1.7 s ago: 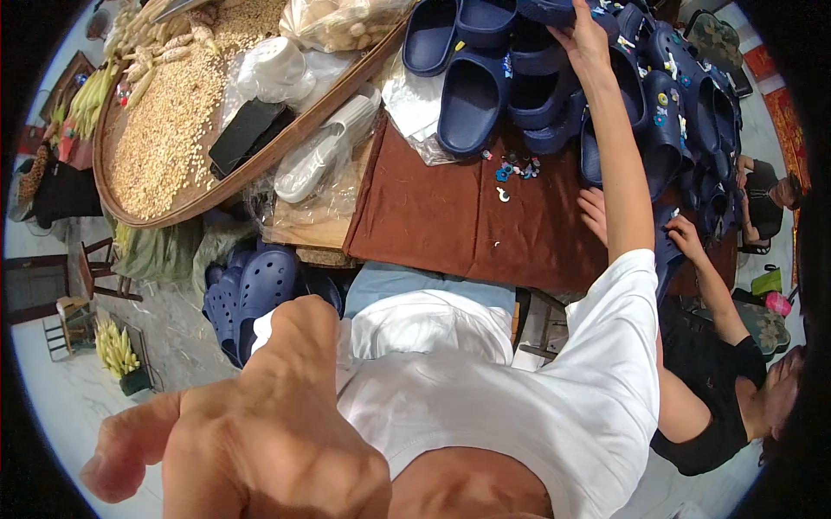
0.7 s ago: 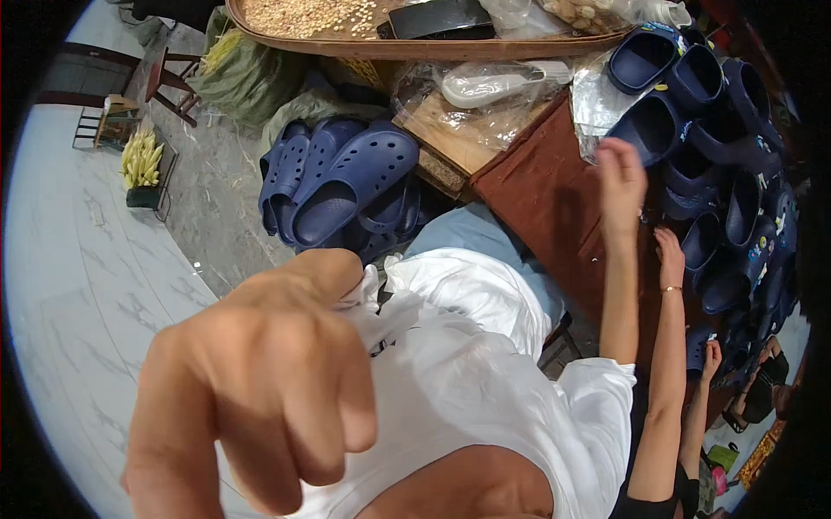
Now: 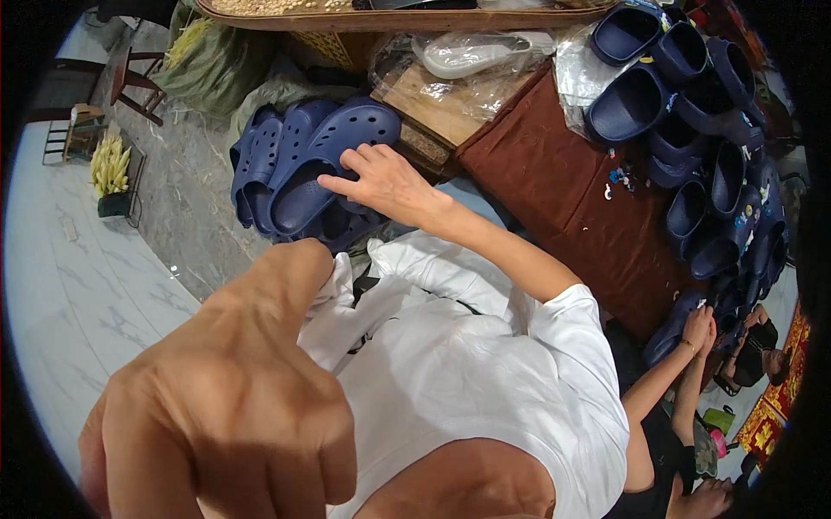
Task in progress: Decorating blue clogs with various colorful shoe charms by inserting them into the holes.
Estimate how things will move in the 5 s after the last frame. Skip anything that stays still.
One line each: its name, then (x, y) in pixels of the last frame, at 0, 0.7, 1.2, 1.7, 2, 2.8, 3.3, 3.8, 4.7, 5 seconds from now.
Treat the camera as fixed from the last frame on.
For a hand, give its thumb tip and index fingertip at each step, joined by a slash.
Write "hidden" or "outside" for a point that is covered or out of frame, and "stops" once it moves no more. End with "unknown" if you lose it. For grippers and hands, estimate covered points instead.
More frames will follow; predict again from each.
navy clog with ventilation holes: (330, 166) (376, 163) (523, 114) (546, 102) (553, 109) (529, 103) (521, 100) (514, 118) (519, 158) (521, 162)
right hand: (359, 189)/(333, 175) (404, 205)/(402, 201) (558, 150)/(554, 141) (576, 126)/(570, 116) (590, 138)/(584, 123) (592, 192)/(606, 176) (601, 165)/(612, 162) (621, 194)/(638, 186) (632, 220)/(636, 216) (610, 224)/(620, 220)

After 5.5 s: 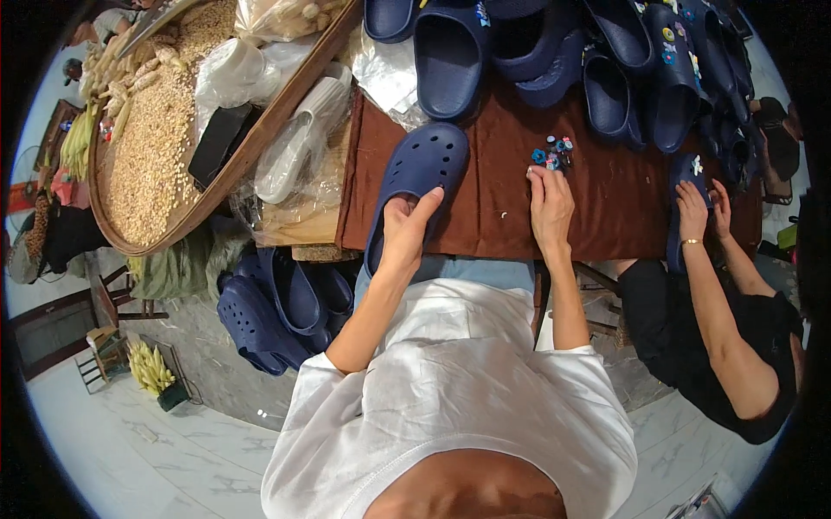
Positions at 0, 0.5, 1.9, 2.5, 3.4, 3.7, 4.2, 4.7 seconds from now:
navy clog with ventilation holes: (415, 189) (416, 200) (423, 208) (427, 209) (425, 206) (428, 207) (428, 201) (428, 200)
white and red shoe charm: (532, 170) (455, 198) (469, 211) (463, 214) (458, 207) (462, 209) (457, 214) (453, 209)
left hand: (435, 190)/(431, 181) (448, 204)/(447, 195) (461, 217)/(454, 217) (459, 221)/(447, 227) (459, 216)/(440, 223) (460, 216)/(443, 222) (460, 216)/(447, 208) (455, 212)/(443, 201)
right hand: (529, 176)/(532, 169) (461, 197)/(455, 192) (471, 214)/(469, 213) (469, 216)/(469, 215) (468, 207)/(467, 205) (470, 217)/(466, 206) (479, 229)/(477, 217) (477, 229)/(474, 221)

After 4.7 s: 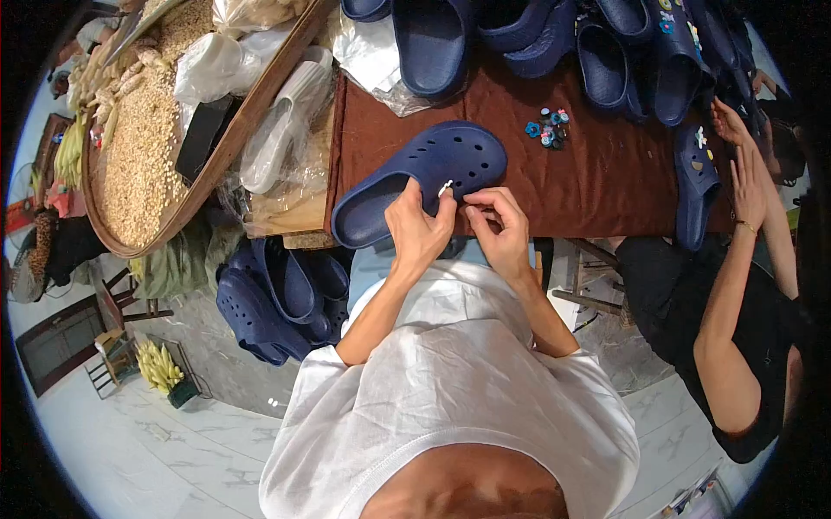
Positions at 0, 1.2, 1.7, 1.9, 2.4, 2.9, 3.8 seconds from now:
white and red shoe charm: (445, 188) (457, 192) (454, 188) (455, 188) (450, 194) (450, 192) (455, 206)
left hand: (447, 191)/(435, 180) (452, 197)/(434, 203) (443, 193)/(437, 188) (442, 196)/(439, 184) (451, 205)/(444, 190) (463, 196)/(451, 187) (463, 206)/(446, 192)
right hand: (472, 208)/(468, 199) (459, 192)/(465, 188) (460, 208)/(470, 191) (451, 201)/(463, 184) (457, 207)/(455, 186) (492, 203)/(498, 190) (539, 159)/(542, 156)

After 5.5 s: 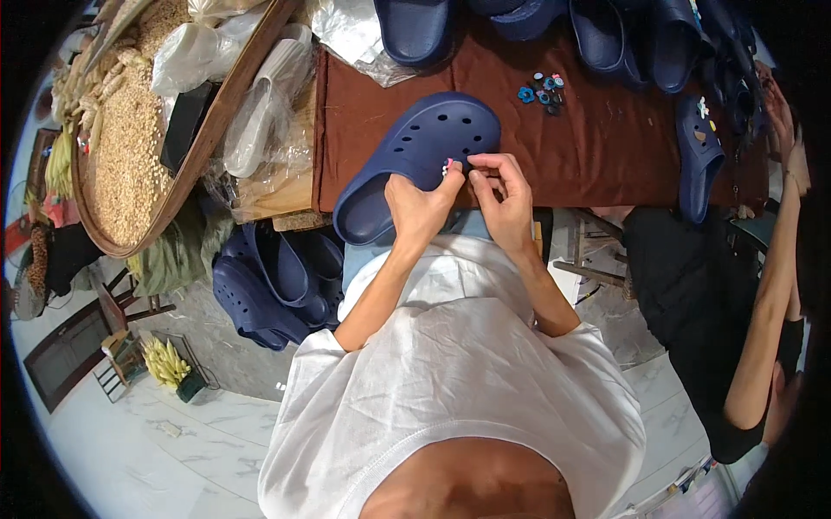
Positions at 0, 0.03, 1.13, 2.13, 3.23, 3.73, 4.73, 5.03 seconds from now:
white and red shoe charm: (445, 170) (445, 170) (451, 185) (452, 187) stops
blue flower shoe charm: (526, 95) (526, 95) (526, 95) (526, 95) (469, 158) stops
left hand: (456, 165)/(444, 164) (455, 164)/(444, 163) (446, 179)/(439, 160) (451, 177)/(439, 158) (448, 188)/(453, 175) stops
right hand: (474, 175)/(471, 163) (474, 175)/(471, 163) (522, 152)/(522, 140) (530, 110)/(539, 96) (473, 160)/(474, 148) (471, 157)/(493, 118) (472, 156)/(497, 117) (470, 164)/(475, 147)

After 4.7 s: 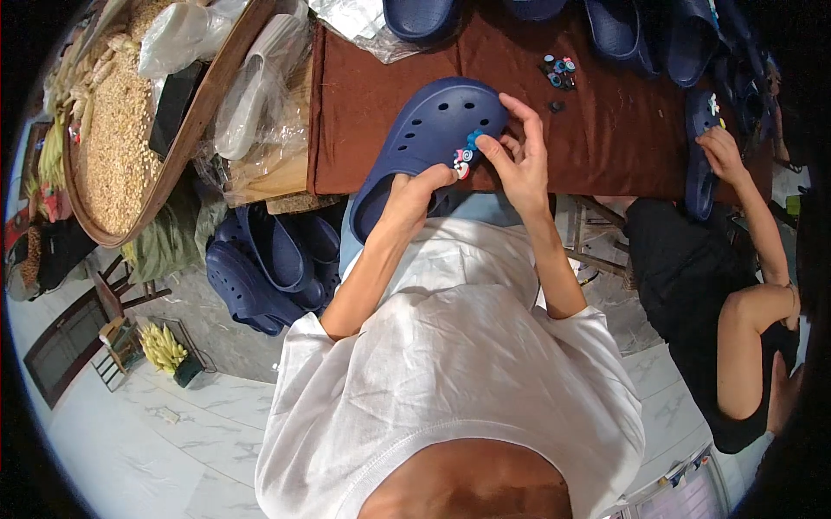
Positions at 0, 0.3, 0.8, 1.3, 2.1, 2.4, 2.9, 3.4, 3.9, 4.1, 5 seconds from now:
black and white patterned shoe charm: hidden hidden hidden hidden hidden hidden hidden hidden hidden (555, 75) (493, 137)
left hand: (448, 171)/(454, 157) (450, 173)/(455, 153) (449, 172)/(456, 158) (448, 177)/(453, 158) (461, 168)/(456, 152) (454, 157)/(448, 143) (451, 158)/(447, 142) (469, 165)/(449, 137) (465, 163)/(447, 144) (457, 168)/(453, 153) (447, 186)/(456, 170)
right hand: (478, 137)/(505, 97) (475, 145)/(481, 128) (477, 138)/(484, 128) (479, 140)/(494, 116) (459, 184)/(469, 171) (458, 179)/(463, 167) (491, 175)/(491, 163) (526, 108)/(533, 87) (538, 80)/(555, 66) (537, 75)/(554, 66) (500, 136)/(501, 129)

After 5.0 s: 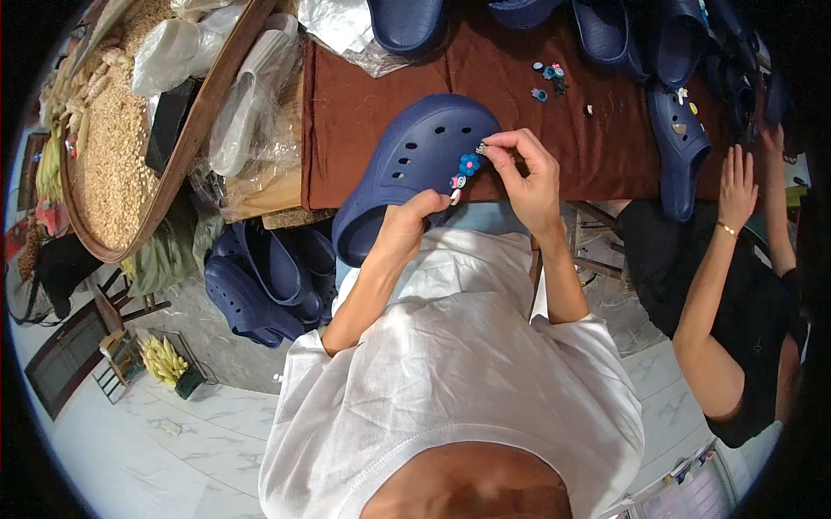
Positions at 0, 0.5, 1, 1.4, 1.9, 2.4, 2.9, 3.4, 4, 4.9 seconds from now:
navy clog with ventilation holes: (413, 171) (399, 178) (398, 187) (400, 191) (396, 192) (398, 195) (411, 184) (408, 183) (403, 181) (410, 177)
white and red shoe charm: (454, 197) (448, 205) (449, 215) (444, 211) (443, 218) (450, 226) (448, 211) (440, 215) (433, 205) (438, 203)
pink and blue swirl shoe charm: (458, 182) (452, 192) (454, 203) (448, 196) (448, 205) (455, 215) (453, 195) (447, 199) (439, 190) (443, 189)
blue flower shoe charm: (469, 163) (462, 176) (466, 186) (460, 180) (459, 189) (466, 199) (465, 178) (463, 184) (456, 177) (457, 174)
black and white patterned shoe charm: (483, 149) (474, 161) (477, 171) (472, 165) (473, 173) (477, 180) (479, 160) (477, 165) (470, 160) (471, 157)
small blue oval shoe charm: (539, 95) (539, 95) (539, 95) (539, 95) (539, 95) (539, 95) (539, 95) (539, 95) (539, 95) (523, 107)
left hand: (438, 199)/(447, 183) (436, 208)/(439, 185) (442, 221)/(439, 190) (431, 212)/(435, 192) (435, 225)/(433, 193) (443, 238)/(445, 208) (429, 213)/(431, 202) (419, 215)/(423, 202) (413, 200)/(422, 185) (420, 191)/(429, 177)
right hand: (490, 148)/(491, 141) (482, 160)/(484, 152) (485, 164)/(496, 160) (477, 164)/(481, 157) (478, 171)/(489, 138) (478, 179)/(481, 136) (486, 161)/(491, 124) (478, 178)/(475, 157) (482, 164)/(473, 148) (524, 105)/(525, 102)

